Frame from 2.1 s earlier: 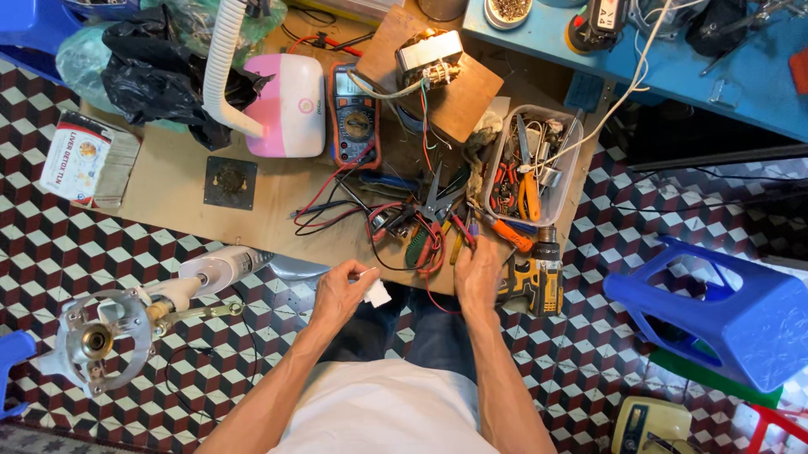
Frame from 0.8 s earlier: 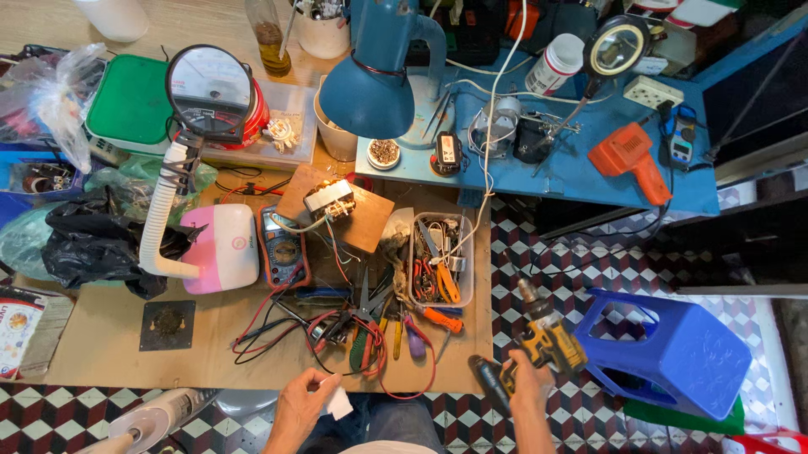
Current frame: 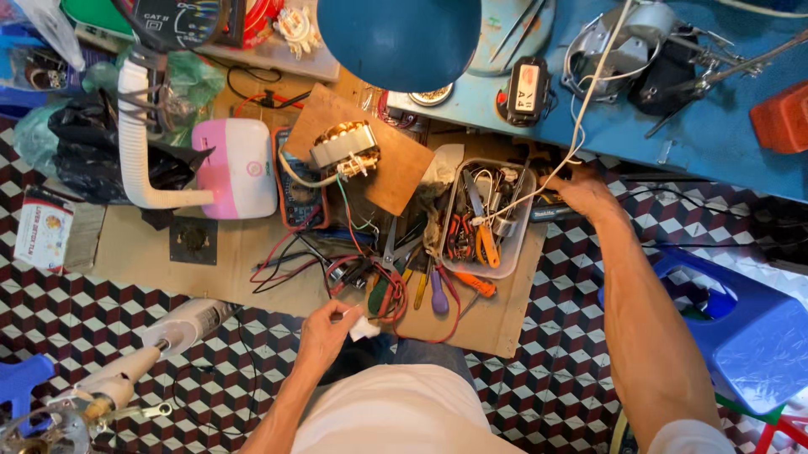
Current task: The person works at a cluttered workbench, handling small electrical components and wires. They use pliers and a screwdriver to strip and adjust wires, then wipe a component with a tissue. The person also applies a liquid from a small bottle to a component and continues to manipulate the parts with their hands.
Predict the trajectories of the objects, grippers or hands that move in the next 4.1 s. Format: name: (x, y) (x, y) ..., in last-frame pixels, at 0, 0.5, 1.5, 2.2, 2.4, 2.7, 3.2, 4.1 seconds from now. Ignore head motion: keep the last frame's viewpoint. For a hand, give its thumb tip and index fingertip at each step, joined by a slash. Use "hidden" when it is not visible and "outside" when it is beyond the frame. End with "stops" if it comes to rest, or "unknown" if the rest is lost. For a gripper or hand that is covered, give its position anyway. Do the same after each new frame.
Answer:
yellow and black cordless drill: (550, 177) (526, 161) stops
small white paper piece: (364, 329) (358, 347) (328, 370) (326, 374) (323, 369) (320, 366) (279, 303) (292, 265)
red-handled scissors: (389, 267) (389, 267) (383, 266) (380, 299) (375, 299) (354, 315) (417, 328) (261, 375)
left hand: (358, 308)/(352, 314) (355, 337)/(349, 337) (329, 359)/(325, 358) (323, 355)/(318, 354) (326, 355)/(320, 354) (321, 353)/(317, 352) (266, 285)/(265, 291) (259, 349)/(286, 328)
right hand: (540, 173)/(554, 162) (471, 303)/(497, 291) (374, 283)/(396, 269) (378, 307)/(385, 299) (379, 293)/(375, 296) (356, 313)/(364, 302) (407, 329)/(409, 309) (329, 308)/(337, 306)

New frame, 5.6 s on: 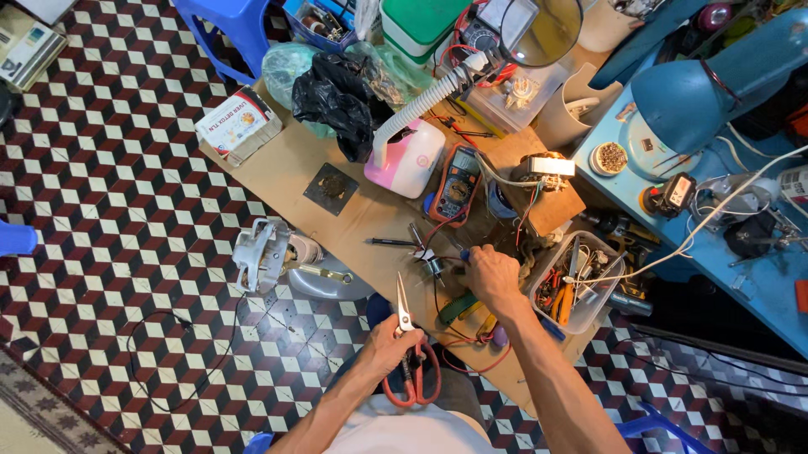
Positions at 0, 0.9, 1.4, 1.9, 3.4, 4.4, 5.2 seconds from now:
red-handled scissors: (408, 347) (592, 223) outside outside outside stops
blue-handled pliers: (465, 256) (624, 351) outside outside outside outside outside
oil bottle with blue cap: hidden outside outside outside outside outside (574, 13)
left hand: (419, 333)/(416, 325) (593, 193)/(604, 186) outside/(744, 7) outside outside outside (558, 1)/outside
right hand: (468, 266)/(476, 259) (662, 302)/(657, 290) outside outside outside (576, 48)/(605, 20) (513, 174)/(536, 154)

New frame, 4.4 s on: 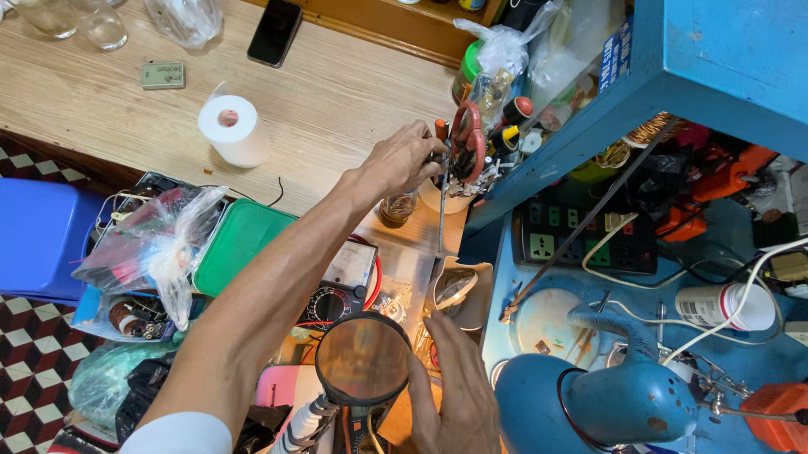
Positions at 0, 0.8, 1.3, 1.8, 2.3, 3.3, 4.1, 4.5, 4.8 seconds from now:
blue-handled pliers: (436, 161) (398, 192) (398, 192) hidden hidden hidden hidden hidden hidden
oil bottle with blue cap: (398, 206) (409, 209) (404, 209) (415, 206) (415, 206) (415, 206) hidden hidden hidden
orange-edged digital multimeter: (363, 437) (363, 437) (363, 437) (363, 437) (363, 437) (368, 423) (371, 393) (369, 409) (369, 409)
left hand: (441, 171)/(446, 152) (386, 219)/(381, 182) (412, 239)/(400, 201) (402, 233)/(386, 180) (274, 248)/(270, 254) outside/(332, 431) (389, 432)/(343, 401) outside outside
right hand: (414, 364)/(434, 320) outside/(429, 422) outside/(426, 425) outside outside outside outside outside outside

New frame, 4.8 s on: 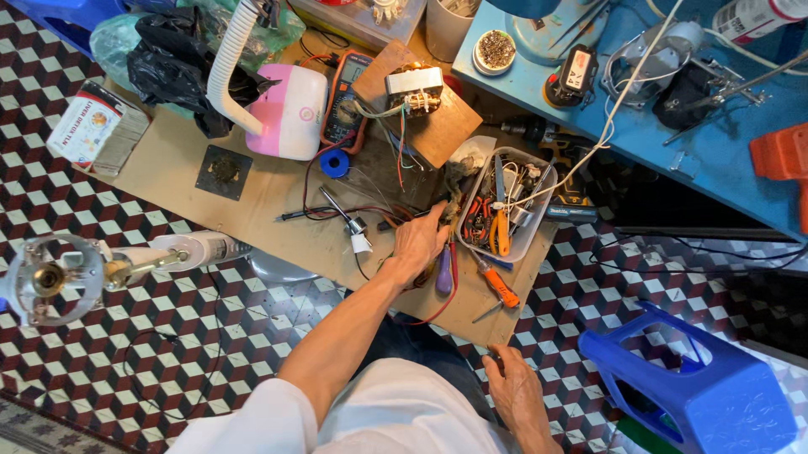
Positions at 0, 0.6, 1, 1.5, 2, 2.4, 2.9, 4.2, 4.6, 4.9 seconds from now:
dirty brown rag: (454, 192) (467, 204) (497, 250) (501, 230) (492, 236) stops
red and black test leads: (385, 221) (385, 221) (385, 221) (385, 221) (385, 221) (403, 221) stops
left hand: (445, 229)/(442, 205) (447, 254)/(443, 246) (486, 246)/(488, 243) (497, 224)/(501, 210) (435, 282)/(416, 268) (435, 284)/(426, 263) (372, 307)/(364, 299) (313, 381)/(323, 359) (445, 247)/(441, 234) (470, 234)/(466, 219)
right hand: (488, 358)/(493, 346) (477, 314)/(482, 296) (502, 240)/(491, 235) (503, 229)/(504, 223) (494, 233)/(499, 213) (453, 282)/(456, 265) (475, 281)/(479, 271) (488, 213)/(486, 209) (480, 215)/(480, 230) (504, 221)/(499, 230)

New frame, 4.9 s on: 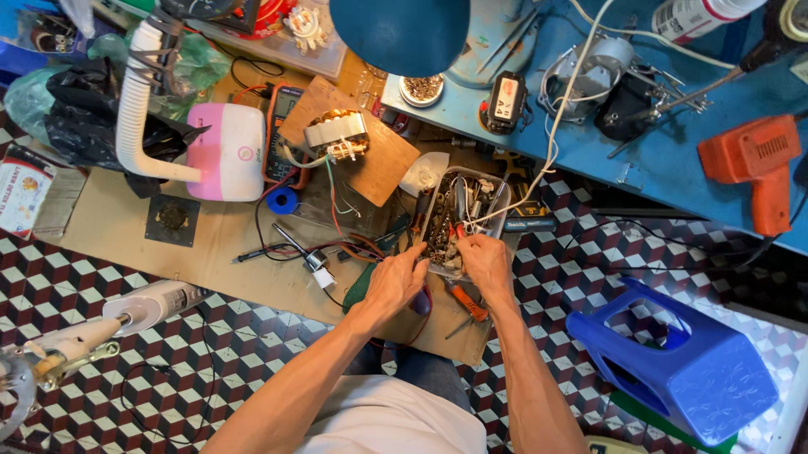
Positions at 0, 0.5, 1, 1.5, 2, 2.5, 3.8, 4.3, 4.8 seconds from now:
left hand: (426, 261)/(423, 244) (425, 256)/(424, 237) (459, 243)/(433, 253) (435, 246)/(433, 232) (441, 241)/(424, 239) (435, 238)/(428, 240) (440, 247)/(431, 248) (422, 249)/(424, 235) (421, 253)/(410, 220)
right hand: (462, 241)/(459, 248) (477, 261)/(473, 256) (446, 261)/(445, 258) (457, 261)/(454, 255) (424, 280)/(430, 256) (439, 253)/(448, 258) (451, 256)/(443, 262) (481, 257)/(484, 249) (486, 246)/(495, 248)

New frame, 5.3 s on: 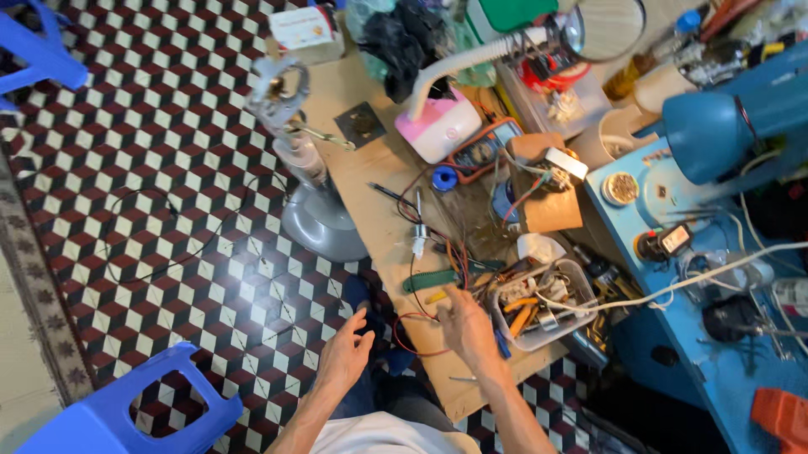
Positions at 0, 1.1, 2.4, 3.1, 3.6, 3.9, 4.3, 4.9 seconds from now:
green utility knife: (429, 280) (429, 280) (417, 295) (466, 390) (459, 353) (448, 342) (444, 359) (460, 353)
purple-handled screwdriver: (459, 341) (459, 341) (459, 341) (459, 341) (459, 341) (451, 343) (439, 346) (454, 340)
red and black test leads: (448, 252) (448, 252) (445, 278) (446, 285) (433, 266) (430, 254) (430, 261) (425, 261)
left hand: (371, 333)/(361, 308) (357, 252)/(358, 253) (397, 304)/(399, 285) (425, 337)/(447, 332) (422, 312)/(418, 301) (447, 295)/(451, 275) (435, 307)/(439, 291) (423, 304)/(424, 291)
right hand: (440, 310)/(445, 288) (379, 332)/(391, 327) (417, 325)/(415, 325) (473, 391)/(470, 386) (446, 348)/(457, 352) (433, 344)/(446, 348) (421, 356)/(427, 361) (444, 350)/(455, 355)

